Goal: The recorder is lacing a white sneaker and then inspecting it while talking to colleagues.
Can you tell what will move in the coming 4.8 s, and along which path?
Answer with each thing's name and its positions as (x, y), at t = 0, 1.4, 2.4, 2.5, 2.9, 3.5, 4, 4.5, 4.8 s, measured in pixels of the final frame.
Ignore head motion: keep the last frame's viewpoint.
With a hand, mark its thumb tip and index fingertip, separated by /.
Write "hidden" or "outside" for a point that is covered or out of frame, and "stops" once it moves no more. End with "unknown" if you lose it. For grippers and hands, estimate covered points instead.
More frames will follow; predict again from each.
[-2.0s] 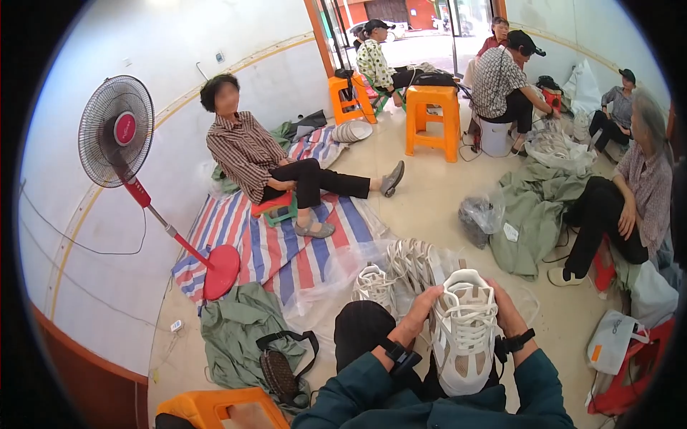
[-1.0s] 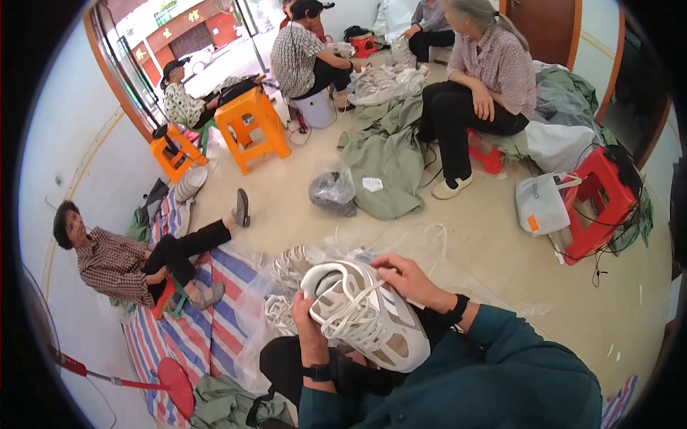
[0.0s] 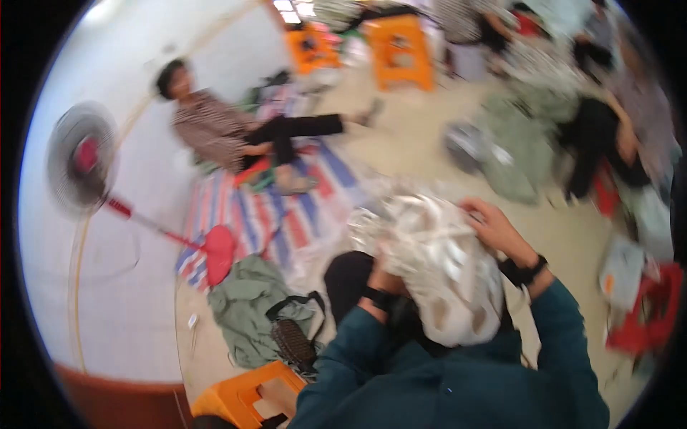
white and beige laced sneaker: (429, 268) (412, 258) (368, 181) (385, 183) (475, 254) (461, 274) (456, 286) hidden hidden
white and beige laced sneaker: (481, 281) (576, 274) (623, 308) (606, 323) (570, 311) (490, 250) (480, 254) (487, 261) (484, 264)
left hand: (397, 230)/(418, 225) (381, 255)/(390, 239) (342, 190)/(355, 176) (346, 184)/(352, 175) (433, 216)/(424, 211) (444, 230)/(449, 224) (441, 233)/(450, 230) (397, 216)/(384, 198) (351, 251)/(316, 224)
right hand: (470, 221)/(466, 210) (610, 293)/(600, 280) unknown

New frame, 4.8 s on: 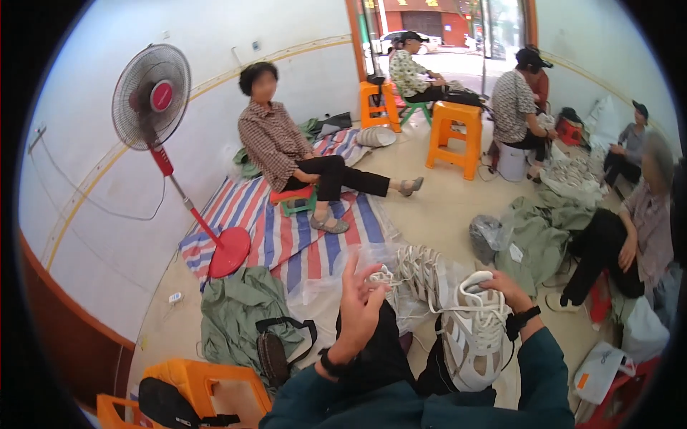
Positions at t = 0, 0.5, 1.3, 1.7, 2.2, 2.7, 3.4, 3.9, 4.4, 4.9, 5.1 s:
white and beige laced sneaker: (476, 332) (473, 319) (483, 321) (484, 322) (481, 321) (484, 321) (486, 321) (481, 321) (479, 323) (474, 322) (473, 322)
left hand: (376, 289)/(352, 257) (358, 319)/(363, 309) (287, 283)/(296, 249) (306, 277)/(308, 258) (315, 295)/(301, 265) (323, 300)/(288, 256) (339, 341)/(292, 295) (359, 359)/(346, 321) (280, 360)/(190, 371) (275, 362)/(152, 370) (329, 374)/(221, 404)
right hand: (477, 285)/(469, 278) (480, 273)/(473, 265) (490, 274)/(483, 266) (489, 273)/(484, 267) (488, 273)/(482, 269) (491, 274)/(485, 270) (493, 273)/(486, 267) (489, 274)/(484, 273) (486, 273)/(479, 267) stops

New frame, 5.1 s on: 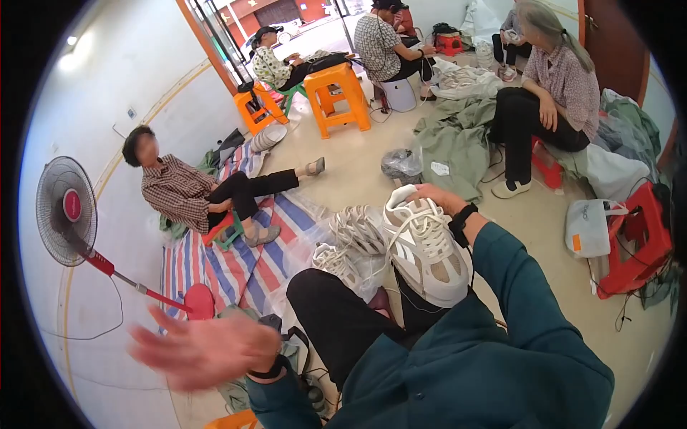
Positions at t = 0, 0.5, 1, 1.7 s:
left hand: (243, 332)/(161, 374) (316, 290)/(313, 266) (298, 268)/(283, 231) (359, 328)/(360, 305)

